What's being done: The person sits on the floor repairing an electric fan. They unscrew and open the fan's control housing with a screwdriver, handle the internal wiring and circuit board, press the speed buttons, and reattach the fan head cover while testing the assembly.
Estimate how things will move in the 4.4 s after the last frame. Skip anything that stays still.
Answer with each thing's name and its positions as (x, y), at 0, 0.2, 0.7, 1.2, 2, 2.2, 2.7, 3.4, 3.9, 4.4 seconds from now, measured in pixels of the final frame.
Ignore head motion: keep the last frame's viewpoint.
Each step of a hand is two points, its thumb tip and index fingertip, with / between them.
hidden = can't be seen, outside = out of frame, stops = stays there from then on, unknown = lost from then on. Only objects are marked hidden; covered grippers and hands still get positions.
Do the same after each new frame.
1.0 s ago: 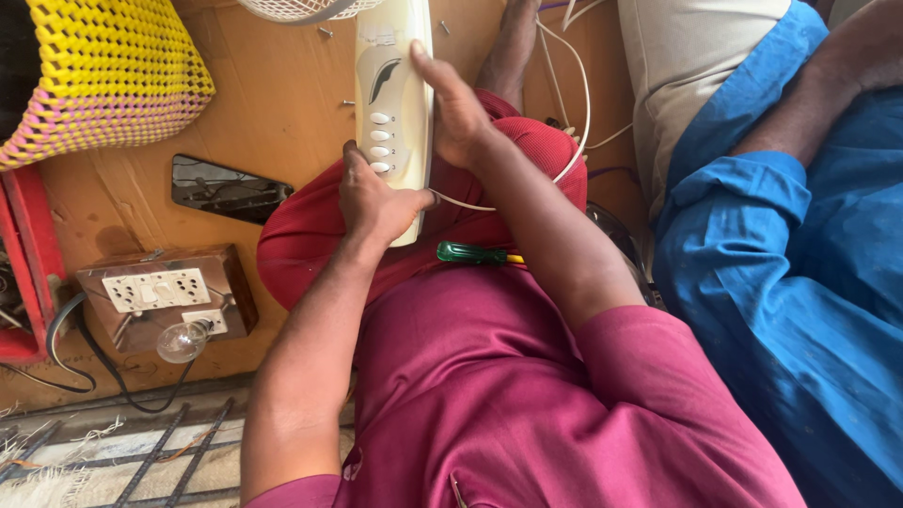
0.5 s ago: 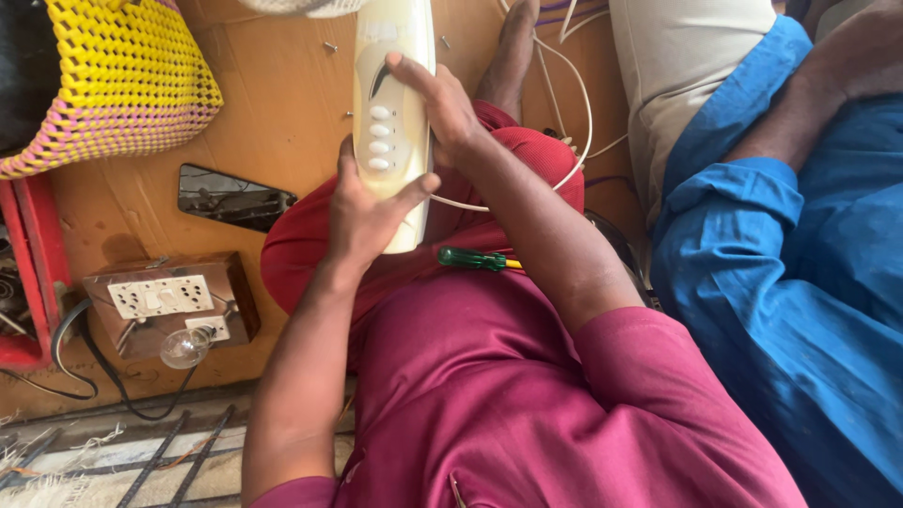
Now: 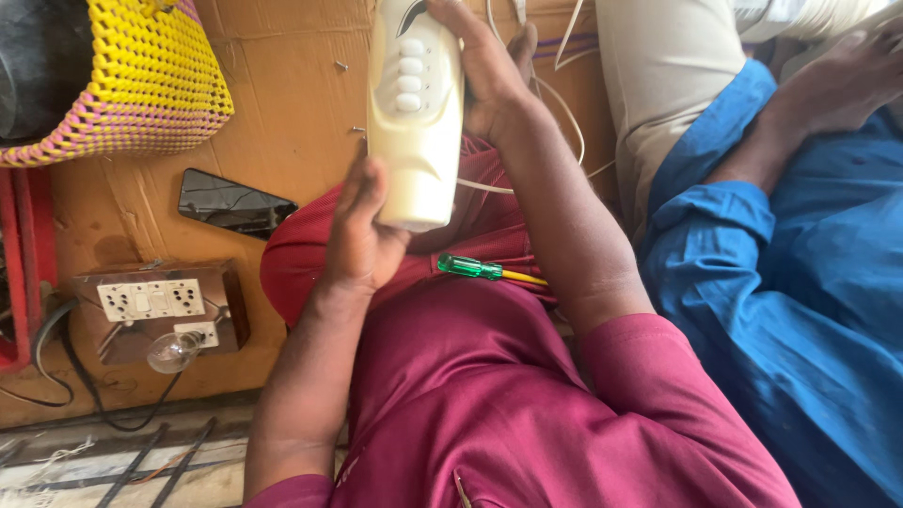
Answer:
cream electric fan with wire grille: (415, 35) (439, 16) (465, 80) outside (388, 57) (388, 59) (406, 53) (410, 70) (410, 61) (427, 51)
left hand: (374, 168)/(395, 130) (421, 132)/(467, 124) (417, 88)/(483, 84) (437, 89)/(470, 77) (366, 183)/(385, 166) (365, 177)/(365, 151) (397, 151)/(386, 136) (439, 186)/(387, 167) (454, 201)/(369, 117) (447, 129)/(393, 98)
right hand: (437, 5)/(412, 29) outside (419, 49)/(435, 25) (392, 36)/outside outside outside outside (414, 3)/(409, 11) outside/(407, 1) outside

